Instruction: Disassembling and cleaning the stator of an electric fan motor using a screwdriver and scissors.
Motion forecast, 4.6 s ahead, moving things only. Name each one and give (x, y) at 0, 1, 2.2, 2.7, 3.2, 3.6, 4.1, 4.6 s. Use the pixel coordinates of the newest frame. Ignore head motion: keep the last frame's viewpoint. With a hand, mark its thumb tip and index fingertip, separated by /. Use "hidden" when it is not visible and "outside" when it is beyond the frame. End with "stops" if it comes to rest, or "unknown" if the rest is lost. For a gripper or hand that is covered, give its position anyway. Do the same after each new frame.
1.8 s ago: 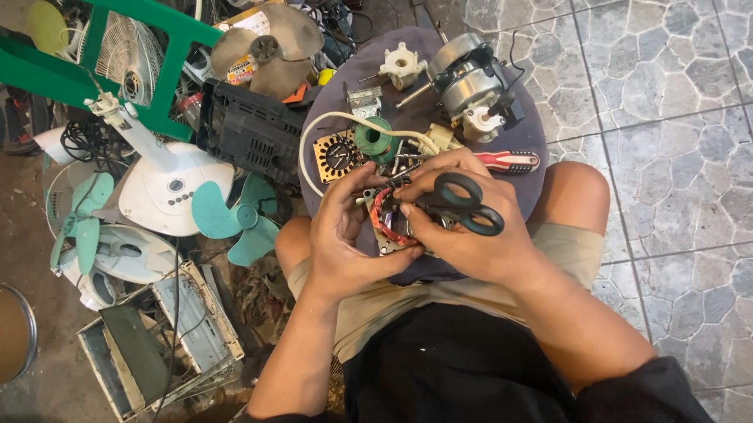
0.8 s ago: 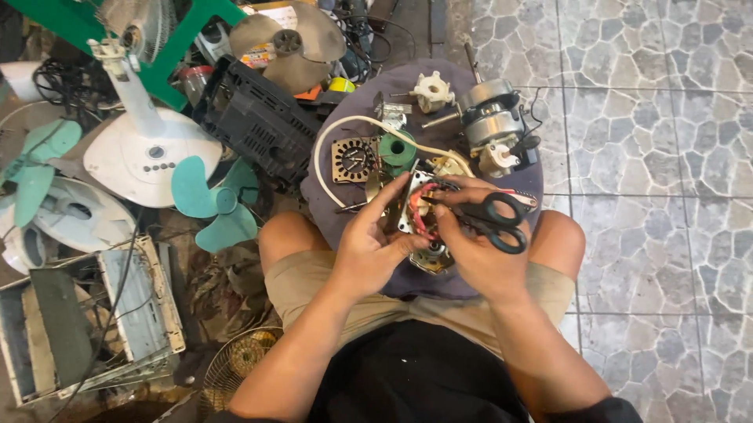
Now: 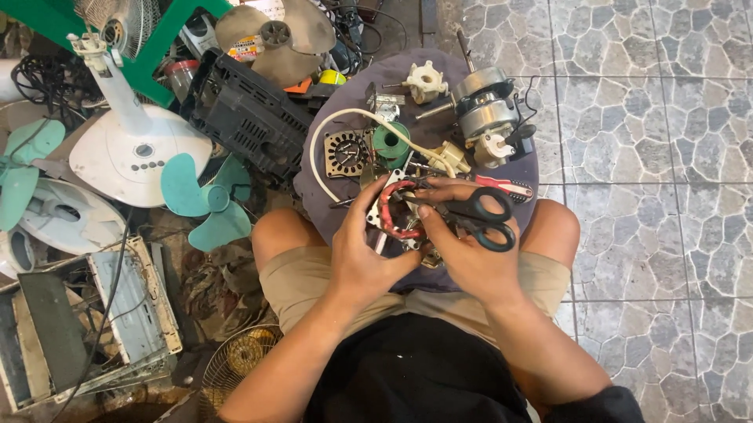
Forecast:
fan motor stator with red windings and white lead: (399, 208) (419, 217) (419, 223) (414, 198) (400, 196) (409, 193) (418, 199) (421, 192)
black-handled scissors: (473, 215) (480, 226) (489, 214) (493, 210) (485, 218) (505, 209) (517, 229) (503, 239)
left hand: (430, 250)/(385, 178) (431, 255)/(406, 183) (420, 255)/(408, 189) (421, 237)/(386, 161) (392, 208)/(378, 158) (380, 187)/(402, 180) (409, 217)/(394, 162) (431, 224)/(404, 157)
right hand: (422, 205)/(431, 193) (433, 204)/(436, 202) (433, 219)/(441, 206) (435, 208)/(445, 198) (429, 214)/(439, 205) (440, 204)/(455, 188) (462, 213)/(476, 200) (462, 209)/(466, 208)

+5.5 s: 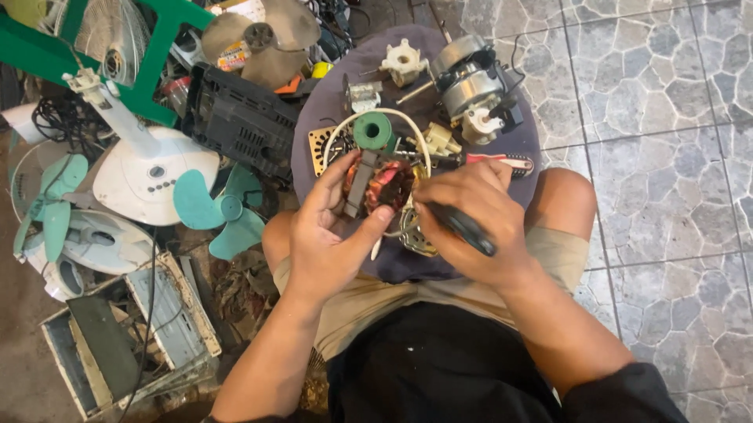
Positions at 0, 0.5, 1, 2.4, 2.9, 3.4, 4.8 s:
fan motor stator with red windings and white lead: (379, 186) (387, 198) (383, 203) (390, 206) (394, 207) (395, 204) (392, 193)
black-handled scissors: (456, 223) (455, 221) (436, 208) (448, 212) (430, 205) (426, 230) (448, 211)
left hand: (391, 213)/(357, 155) (393, 216)/(370, 166) (367, 204)/(365, 175) (401, 239)/(372, 176) (408, 237)/(378, 177) (402, 227)/(379, 180) (392, 207)/(378, 173)
right hand: (419, 200)/(415, 197) (416, 200)/(410, 197) (404, 192)/(401, 183) (406, 203)/(405, 192) (398, 196)/(393, 190) (402, 232)/(391, 212) (415, 197)/(413, 188)

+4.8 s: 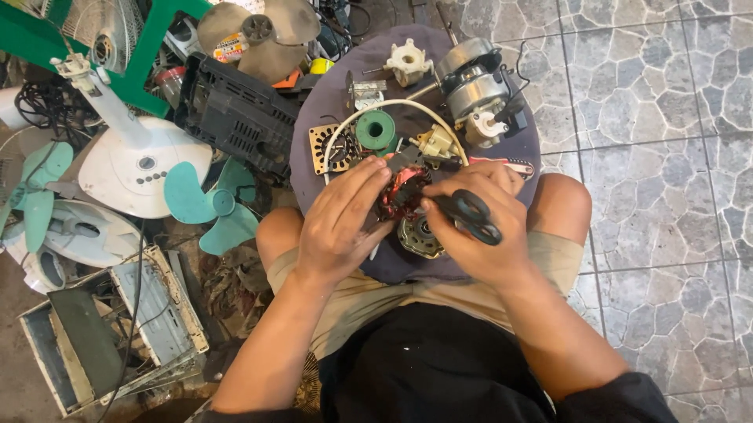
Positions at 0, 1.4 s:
fan motor stator with red windings and white lead: (402, 190) (384, 173)
black-handled scissors: (460, 211) (529, 168)
left hand: (400, 205)/(390, 169) (387, 206)/(362, 150)
right hand: (427, 196)/(425, 187) (476, 172)/(486, 152)

